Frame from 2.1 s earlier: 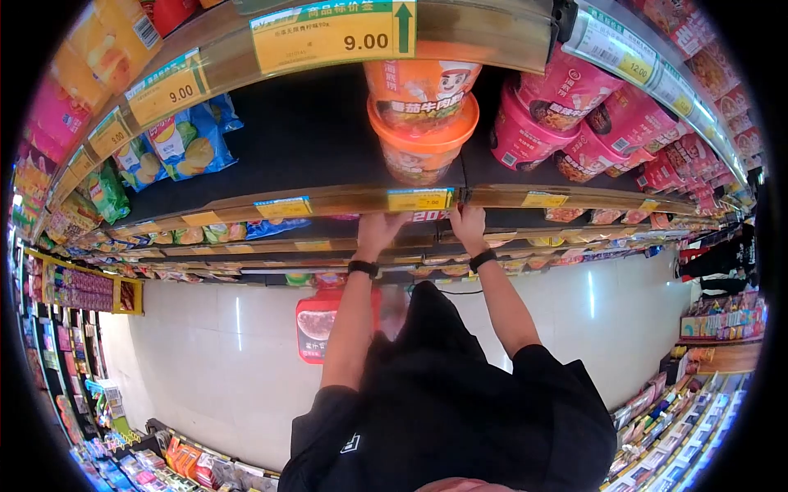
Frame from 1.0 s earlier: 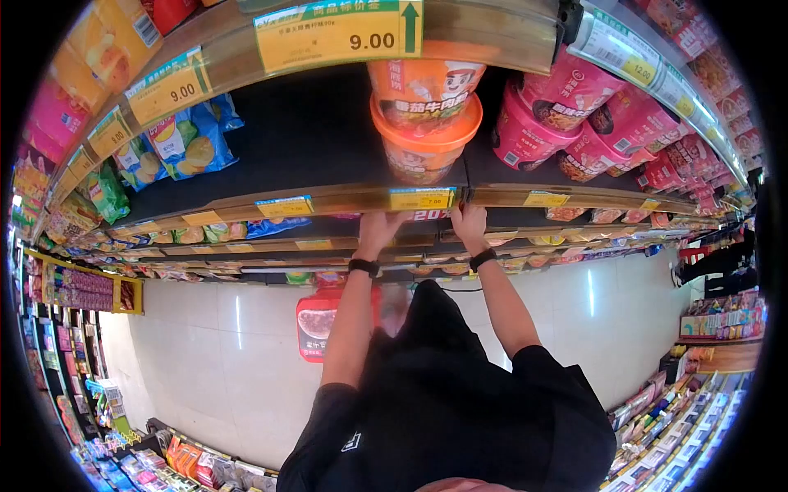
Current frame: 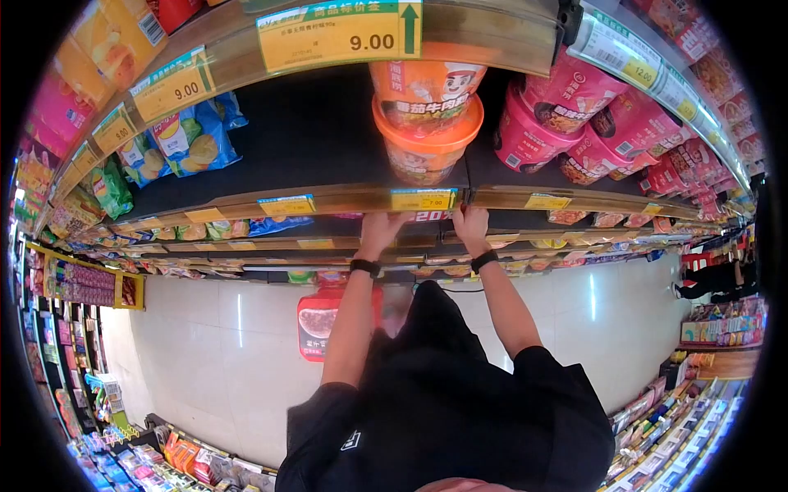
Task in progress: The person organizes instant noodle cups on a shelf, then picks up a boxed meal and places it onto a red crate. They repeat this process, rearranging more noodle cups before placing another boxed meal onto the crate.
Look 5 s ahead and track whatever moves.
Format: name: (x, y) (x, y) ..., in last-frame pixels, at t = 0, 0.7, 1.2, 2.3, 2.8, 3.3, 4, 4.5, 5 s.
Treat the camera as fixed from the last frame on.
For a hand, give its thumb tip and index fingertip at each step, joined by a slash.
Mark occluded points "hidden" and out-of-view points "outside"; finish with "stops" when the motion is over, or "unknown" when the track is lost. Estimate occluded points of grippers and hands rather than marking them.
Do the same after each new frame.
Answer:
black and red boxed meal: (428, 214) (427, 216) (399, 233) (289, 350) (301, 349) (299, 344) (310, 334) stops
left hand: (412, 213)/(401, 204) (410, 214)/(401, 208) (394, 240)/(395, 239) (317, 353)/(328, 351) (325, 356)/(331, 350) (326, 353)/(331, 346) (322, 346)/(298, 367) (386, 254)/(371, 241) (410, 197)/(405, 192)
right hand: (455, 201)/(460, 206) (452, 200)/(458, 204) (439, 211)/(439, 205) (317, 318)/(312, 313) (326, 332)/(320, 313) (323, 328)/(319, 308) (348, 297)/(341, 281) (433, 226)/(425, 218) (449, 193)/(454, 184)

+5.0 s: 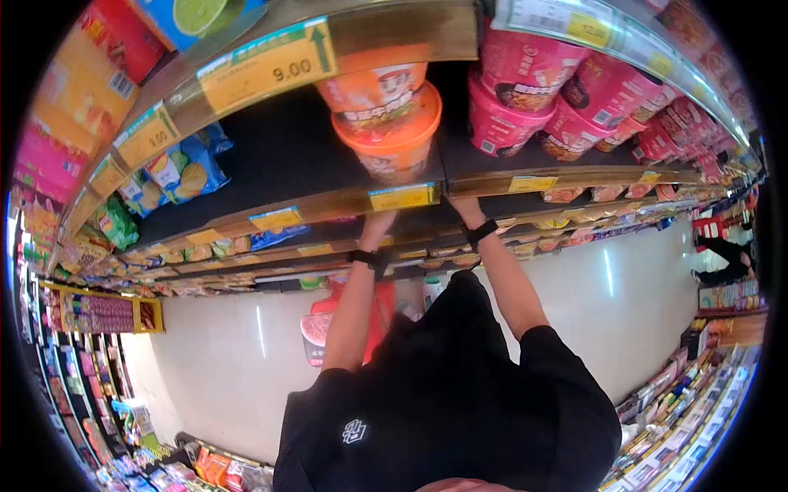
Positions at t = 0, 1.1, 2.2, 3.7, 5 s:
black and red boxed chicken meal: hidden (406, 211) (411, 208) (406, 209) (479, 232)
left hand: (398, 194)/(394, 190) (393, 216)/(371, 207) (394, 211)/(378, 204) (394, 212)/(374, 201) (454, 261)/(442, 248)
right hand: (438, 186)/(442, 176) (424, 205)/(430, 198) (428, 206)/(436, 192) (431, 206)/(434, 192) (518, 262)/(506, 235)

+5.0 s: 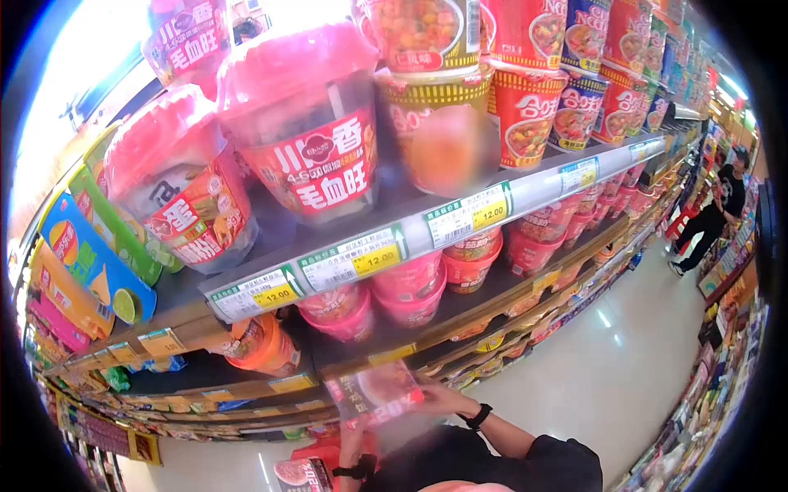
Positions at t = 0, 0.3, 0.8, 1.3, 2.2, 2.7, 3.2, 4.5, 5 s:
black and red boxed chicken meal: (374, 392) (383, 393) (394, 394) (400, 397) (357, 410) (351, 415) (410, 387) (360, 409) (316, 442)
left hand: (363, 416)/(356, 406) (375, 416)/(364, 405) (386, 417)/(379, 408) (386, 427)/(387, 421) (346, 437)/(348, 428) (339, 442)/(341, 436) (393, 413)/(394, 409) (353, 432)/(347, 423) (324, 465)/(308, 458)
right hand: (411, 411)/(397, 391) (422, 407)/(409, 391) (435, 408)/(424, 392) (441, 409)/(440, 400) (404, 416)/(397, 410) (394, 420)/(386, 412) (453, 391)/(445, 383) (385, 417)/(385, 391) (338, 443)/(328, 421)

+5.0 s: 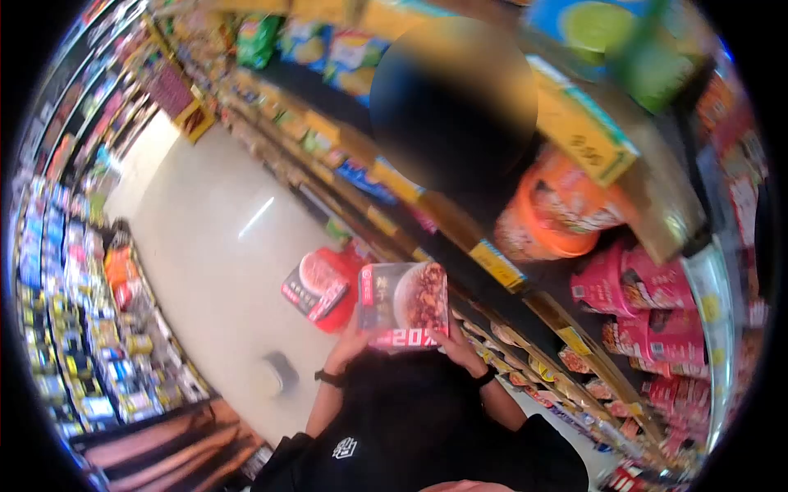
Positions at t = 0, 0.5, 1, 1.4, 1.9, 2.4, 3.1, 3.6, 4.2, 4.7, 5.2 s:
black and red boxed chicken meal: (403, 304) (308, 294) (304, 282) (305, 284) stops
left hand: (380, 325)/(368, 300) (304, 311)/(308, 306) (295, 300)/(298, 297) (288, 299)/(294, 299) (284, 296)/(275, 298) (373, 312)/(363, 294) (499, 275)/(496, 265) (507, 299)/(504, 287) (502, 293)/(492, 277) (500, 284)/(491, 261) (501, 290)/(488, 270)
right hand: (428, 332)/(437, 300) (336, 296)/(336, 275) (321, 284)/(319, 273) (329, 292)/(325, 279) (352, 294)/(351, 284) (448, 309)/(444, 303) (556, 317)/(558, 312) (522, 316)/(533, 306) (510, 323)/(543, 306) (508, 331)/(519, 328) (499, 330)/(514, 321)

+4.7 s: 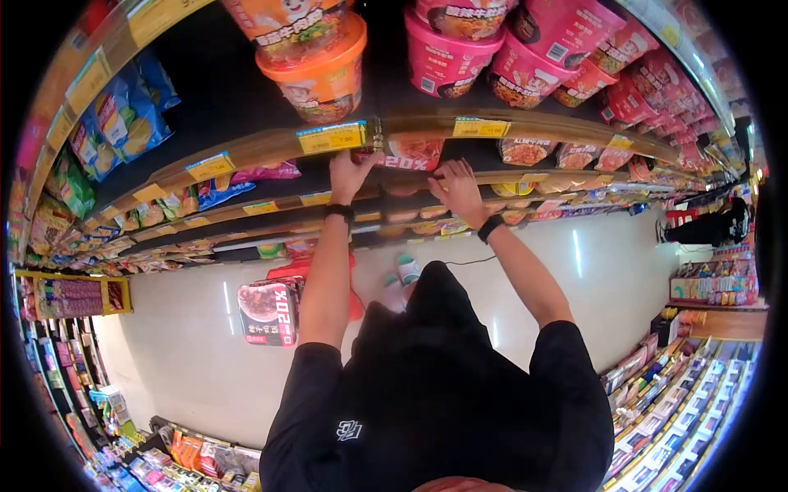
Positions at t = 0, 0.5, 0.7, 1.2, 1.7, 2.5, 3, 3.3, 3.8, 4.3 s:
black and red boxed shredded pork meal: (401, 153) (402, 155) (404, 155) (404, 154) (405, 152) (402, 153) (402, 153) (407, 153) (492, 259) (477, 265)
left hand: (382, 155)/(360, 147) (388, 159)/(366, 156) (389, 158)/(367, 154) (393, 158)/(366, 158) (392, 158)/(370, 151) (387, 158)/(366, 144) (377, 159)/(363, 158) (388, 147)/(379, 142) (434, 269)/(437, 254) (414, 261)/(424, 257)
right hand: (433, 183)/(439, 172) (426, 191)/(428, 171) (426, 190)/(429, 171) (427, 191)/(430, 171) (428, 193)/(432, 172) (427, 196)/(432, 172) (431, 188)/(448, 164) (437, 150)/(452, 137) (554, 279)/(539, 257) (549, 274)/(522, 236)

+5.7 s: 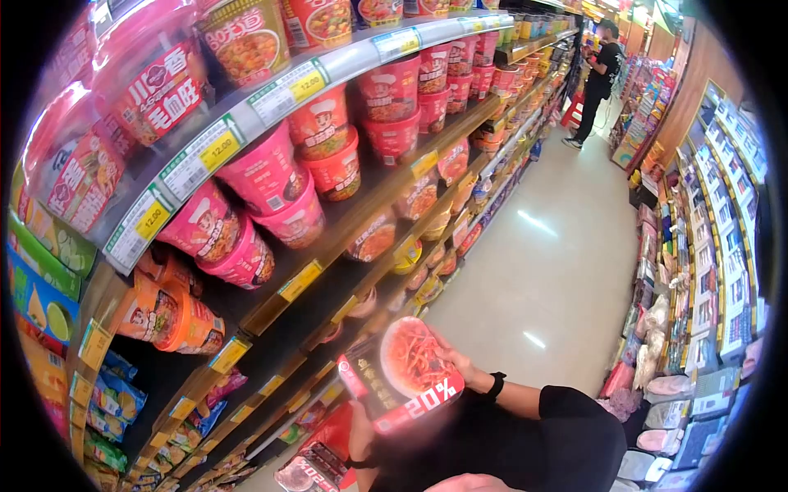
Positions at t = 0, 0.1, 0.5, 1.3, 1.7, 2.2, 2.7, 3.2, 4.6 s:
black and red boxed shredded pork meal: (400, 373) (401, 374) (397, 371) (352, 337) (359, 310) (348, 327) (346, 389) (377, 460) outside
left hand: (348, 399)/(372, 391) (348, 398)/(372, 390) (352, 392)/(363, 382) (324, 364)/(319, 355) (321, 332)/(316, 321) (314, 353)/(305, 355) (337, 426)/(320, 422) (371, 491)/(359, 484) outside
right hand: (433, 350)/(418, 325) (433, 352)/(420, 327) (431, 346)/(418, 323) (367, 306)/(360, 291) (378, 288)/(363, 270) (366, 302)/(348, 290) (346, 354)/(333, 355) (369, 434)/(353, 434) (275, 478)/(269, 475)

